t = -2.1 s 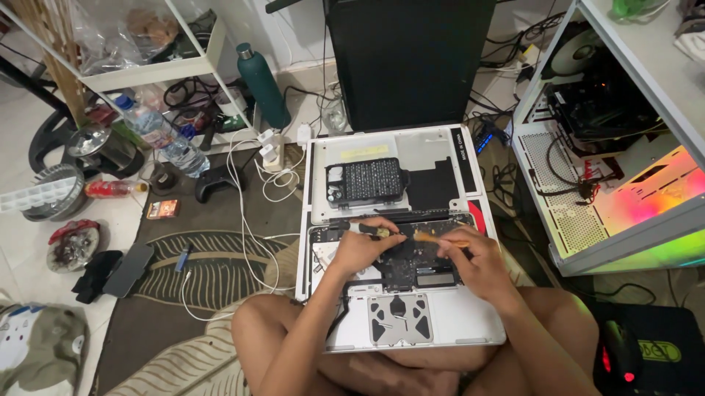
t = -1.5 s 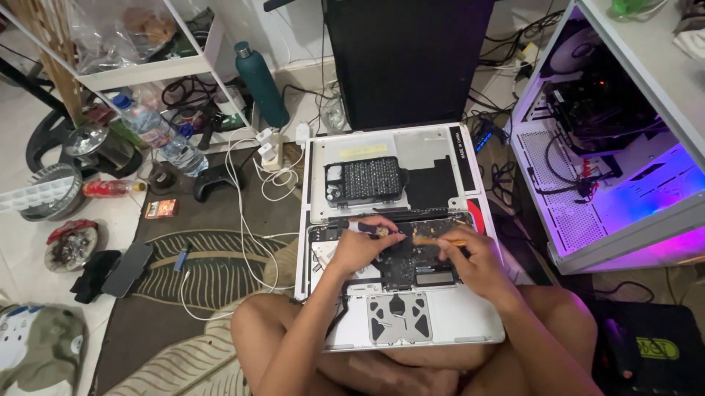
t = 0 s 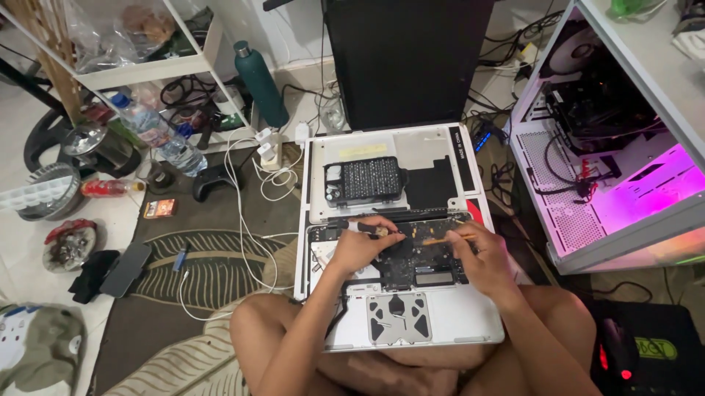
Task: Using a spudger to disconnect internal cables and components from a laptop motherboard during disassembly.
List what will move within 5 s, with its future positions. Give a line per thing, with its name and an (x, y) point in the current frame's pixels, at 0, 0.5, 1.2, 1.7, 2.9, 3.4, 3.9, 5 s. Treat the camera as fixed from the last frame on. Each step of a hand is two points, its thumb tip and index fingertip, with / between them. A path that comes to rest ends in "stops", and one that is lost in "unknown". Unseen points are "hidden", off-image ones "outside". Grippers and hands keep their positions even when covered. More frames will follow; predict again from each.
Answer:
right hand: (450, 235)/(451, 251) (445, 239)/(444, 252) (446, 238)/(445, 255) (446, 239)/(447, 255) (447, 238)/(444, 252) (445, 240)/(444, 251) (445, 241)/(445, 251) (440, 246)/(440, 262)

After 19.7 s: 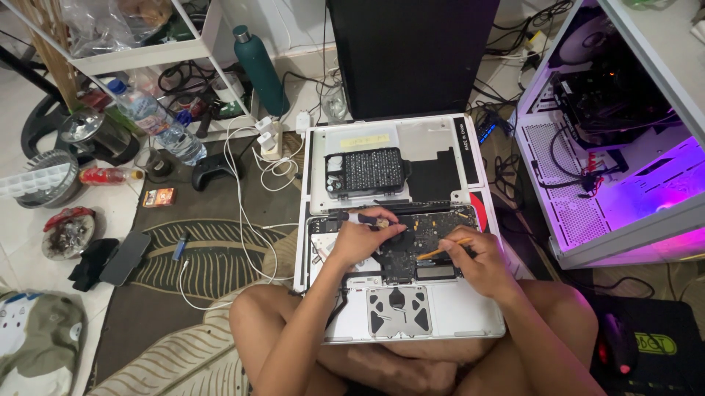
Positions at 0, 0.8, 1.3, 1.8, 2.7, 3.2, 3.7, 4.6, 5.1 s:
small orange-handled brush: (441, 250) (438, 248) (436, 246) (436, 247) (438, 251) (439, 251) (439, 250) (439, 230) (441, 236)
right hand: (441, 243)/(445, 260) (441, 242)/(442, 260) (441, 243)/(442, 258) (440, 245)/(443, 263) (442, 243)/(444, 263) (440, 245)/(445, 263) (442, 243)/(445, 260) (443, 234)/(438, 240) (448, 228)/(446, 240)

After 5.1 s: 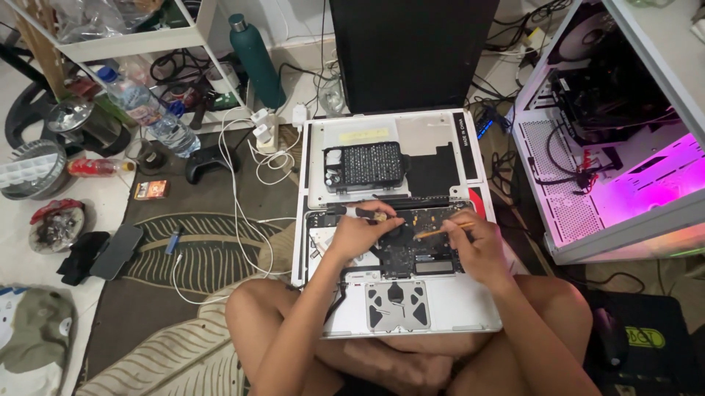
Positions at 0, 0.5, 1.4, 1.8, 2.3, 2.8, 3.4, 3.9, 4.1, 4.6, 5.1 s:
small orange-handled brush: (439, 231) (443, 220) (458, 211) (470, 208) (487, 204) (477, 211) (451, 240) (447, 246) (442, 242) (438, 239) (436, 241)
right hand: (447, 223)/(444, 234) (444, 213)/(439, 222) (461, 209)/(458, 218) (472, 204)/(468, 213) (492, 200)/(489, 211) (477, 206)/(475, 215) (456, 229)/(455, 246) (451, 232)/(452, 251) (446, 232)/(447, 250) (443, 234)/(443, 250) (438, 239)/(440, 256)

